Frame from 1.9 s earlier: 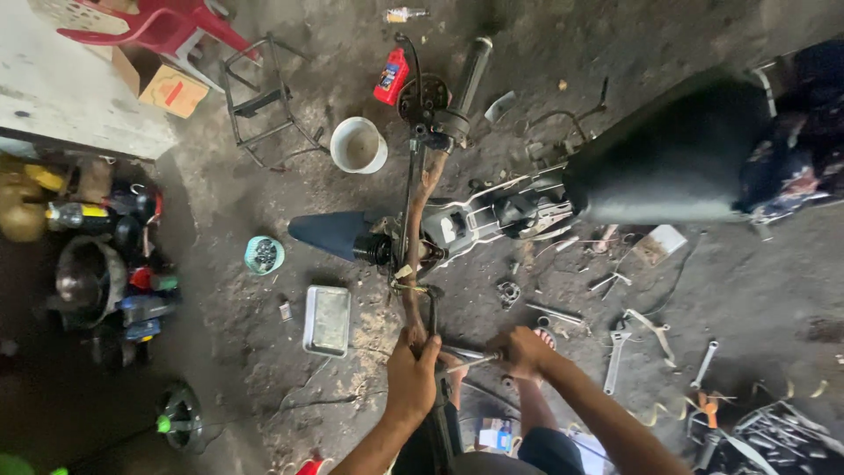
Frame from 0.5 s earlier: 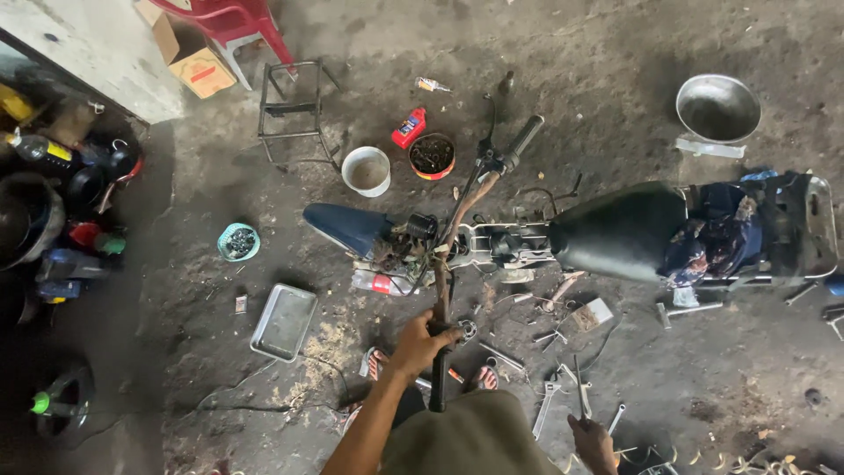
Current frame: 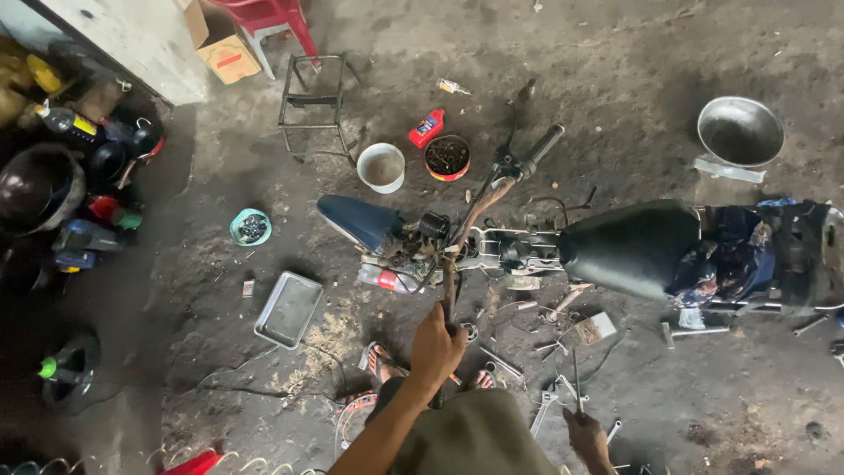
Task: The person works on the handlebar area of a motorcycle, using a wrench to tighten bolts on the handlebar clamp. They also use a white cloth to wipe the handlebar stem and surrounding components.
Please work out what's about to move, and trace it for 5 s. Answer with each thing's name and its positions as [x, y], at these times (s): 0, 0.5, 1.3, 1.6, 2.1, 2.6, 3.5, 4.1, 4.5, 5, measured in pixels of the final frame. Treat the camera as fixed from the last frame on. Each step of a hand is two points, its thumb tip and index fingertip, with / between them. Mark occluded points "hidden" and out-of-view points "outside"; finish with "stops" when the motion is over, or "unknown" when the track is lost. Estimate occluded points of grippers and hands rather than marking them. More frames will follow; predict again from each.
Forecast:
metal T-handle socket wrench: [576, 383] [574, 377] [591, 390] [561, 375] [540, 423] [551, 434] [511, 406] [517, 363] [527, 355] [527, 355]
rusty motorcycle handlebar with black grips: [451, 253] [443, 255] [443, 257] [457, 256] [459, 260] [481, 235] stops
left hand: [460, 328]/[444, 311] [455, 333]/[437, 312] [465, 339]/[437, 308] [473, 343]/[451, 313] [474, 346]/[461, 323] [438, 332]/[438, 326] [444, 312]/[442, 312] [420, 312]/[415, 306] [398, 298]/[396, 294] [447, 286]/[448, 266]
right hand: [565, 411]/[570, 430] [564, 406]/[574, 426] [571, 413]/[582, 426] [539, 396]/[542, 417] [509, 439]/[504, 461] [527, 462]/[531, 471] [502, 415]/[508, 427] [527, 429]/[541, 443] [510, 415]/[532, 420] [518, 386]/[511, 380]

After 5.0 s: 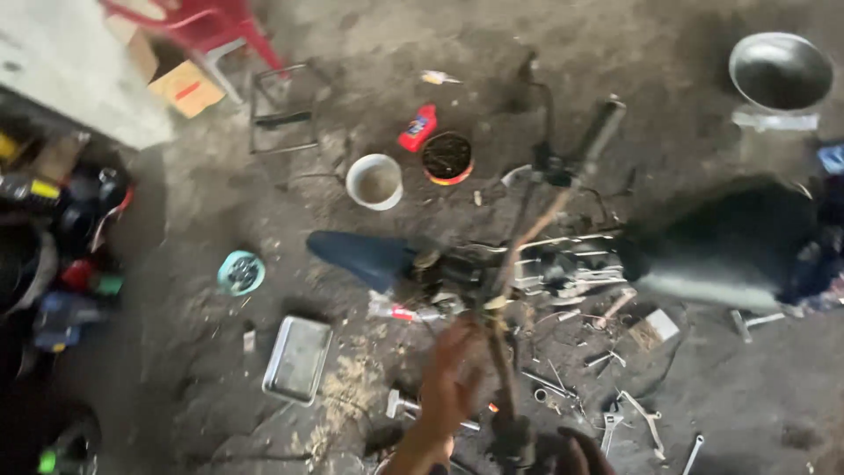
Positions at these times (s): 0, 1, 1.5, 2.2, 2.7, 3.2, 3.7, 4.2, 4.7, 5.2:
rusty motorcycle handlebar with black grips: [497, 303] [487, 321] [507, 328] [511, 327] [518, 307] [523, 312] stops
left hand: [475, 362]/[472, 334] [496, 269]/[493, 271] [338, 326]/[348, 318] [313, 435]/[317, 428] [381, 310]/[380, 314] [415, 360]/[414, 364] [427, 392]/[424, 397] [440, 327]/[444, 321] [463, 346]/[463, 334] [472, 331]/[479, 323]
right hand: [575, 441]/[564, 432] [493, 447]/[523, 427] [508, 451]/[538, 430] [514, 454]/[544, 435] [526, 447]/[565, 443] [391, 372]/[425, 375] [421, 419]/[419, 413] [465, 389]/[457, 389] [476, 365]/[477, 355] [481, 344]/[472, 351]

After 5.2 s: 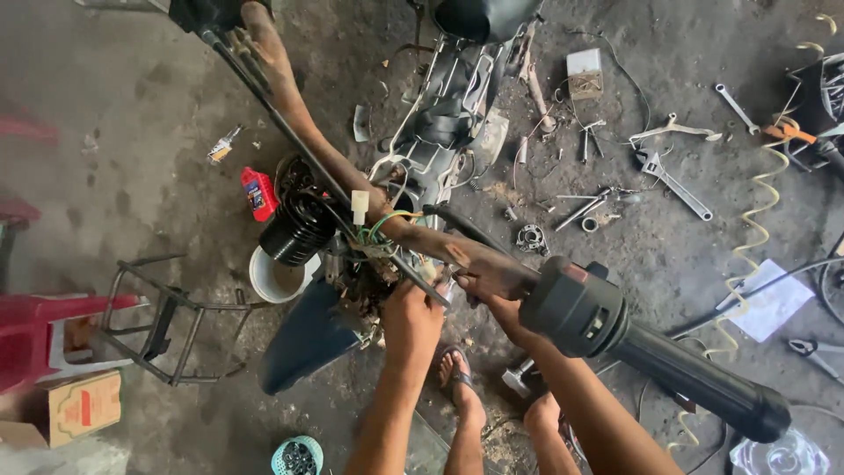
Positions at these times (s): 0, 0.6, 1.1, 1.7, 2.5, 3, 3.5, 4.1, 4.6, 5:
left hand: [441, 284]/[438, 271] [447, 287]/[443, 274] [451, 290]/[440, 273] [449, 290]/[436, 276] [446, 298]/[437, 290] [438, 308]/[439, 290] [444, 304]/[442, 289] [430, 307]/[427, 292] [432, 315]/[443, 293] [440, 311]/[442, 302]
right hand: [465, 281]/[474, 294] [467, 287]/[460, 260] [469, 244]/[427, 231] [479, 282]/[475, 271] [459, 296]/[456, 303] [465, 303]/[462, 306] [469, 312]/[469, 291] [446, 292]/[449, 293] [447, 295]/[448, 294] [453, 299]/[455, 301]

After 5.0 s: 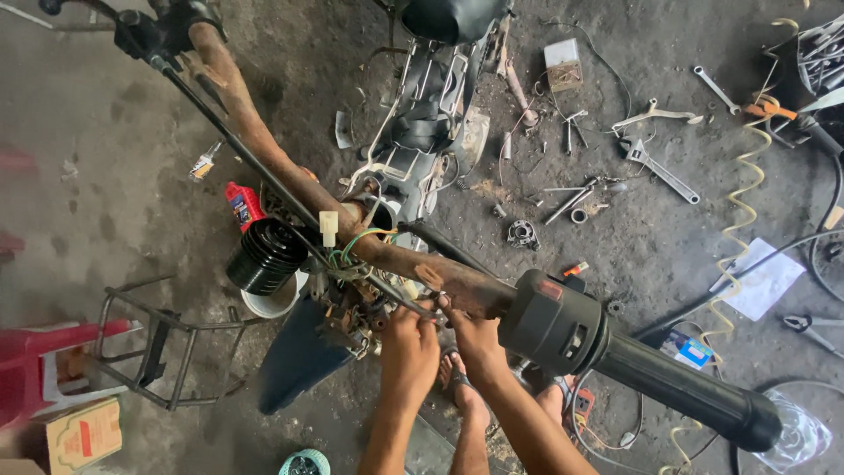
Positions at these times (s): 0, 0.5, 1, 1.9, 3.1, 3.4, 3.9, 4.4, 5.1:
right hand: [444, 302]/[447, 303] [453, 317]/[451, 316] [443, 306]/[448, 298] [444, 306]/[452, 300] [447, 309]/[449, 305] [448, 312]/[447, 306] [453, 316]/[460, 330] [445, 303]/[447, 299] [435, 298]/[432, 290]

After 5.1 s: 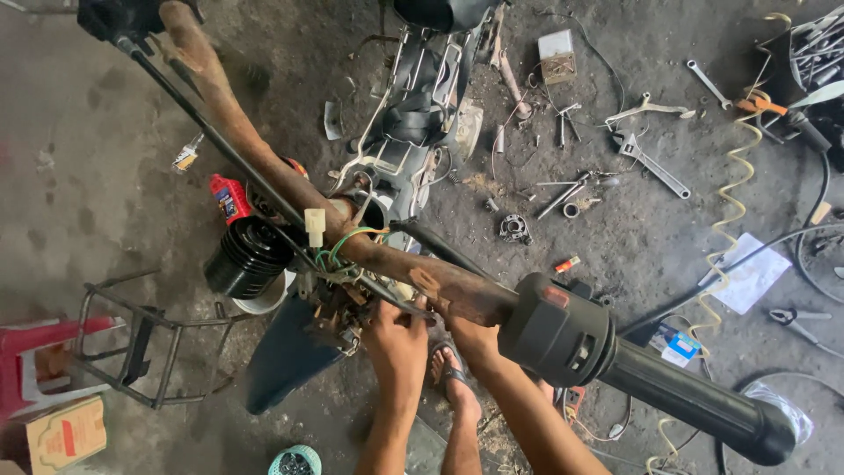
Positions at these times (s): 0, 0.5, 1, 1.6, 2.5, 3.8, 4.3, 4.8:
small orange lighter: [566, 264] [566, 264] [566, 264] [566, 264] [566, 264] [566, 264] [561, 248] [553, 237]
left hand: [423, 300]/[415, 304] [423, 312]/[420, 300] [429, 310]/[423, 303] [422, 316]/[425, 295] [423, 312]/[425, 296] [366, 356]/[368, 335] unknown
right hand: [432, 297]/[429, 288] [445, 306]/[448, 303] [446, 318]/[447, 324] [439, 307]/[443, 295] [444, 299]/[446, 300] [559, 336]/[561, 335] [559, 268]/[555, 252] [557, 247]/[562, 242]

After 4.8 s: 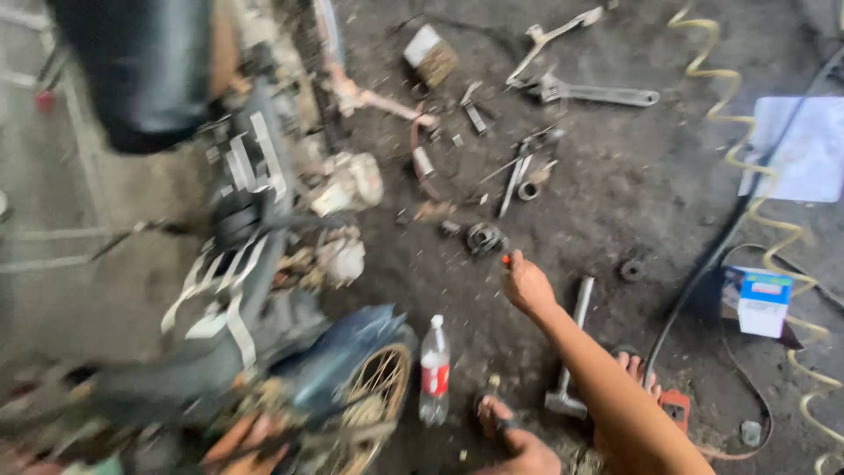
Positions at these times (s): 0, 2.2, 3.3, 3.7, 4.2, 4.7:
left hand: [276, 452]/[278, 436] [402, 418]/[395, 409] [374, 440]/[365, 427] [376, 435]/[364, 421] stops
right hand: [507, 270]/[513, 262] [438, 374]/[437, 356] [444, 416]/[439, 388] [402, 418]/[405, 388] [409, 411]/[415, 377] [427, 403]/[430, 374]

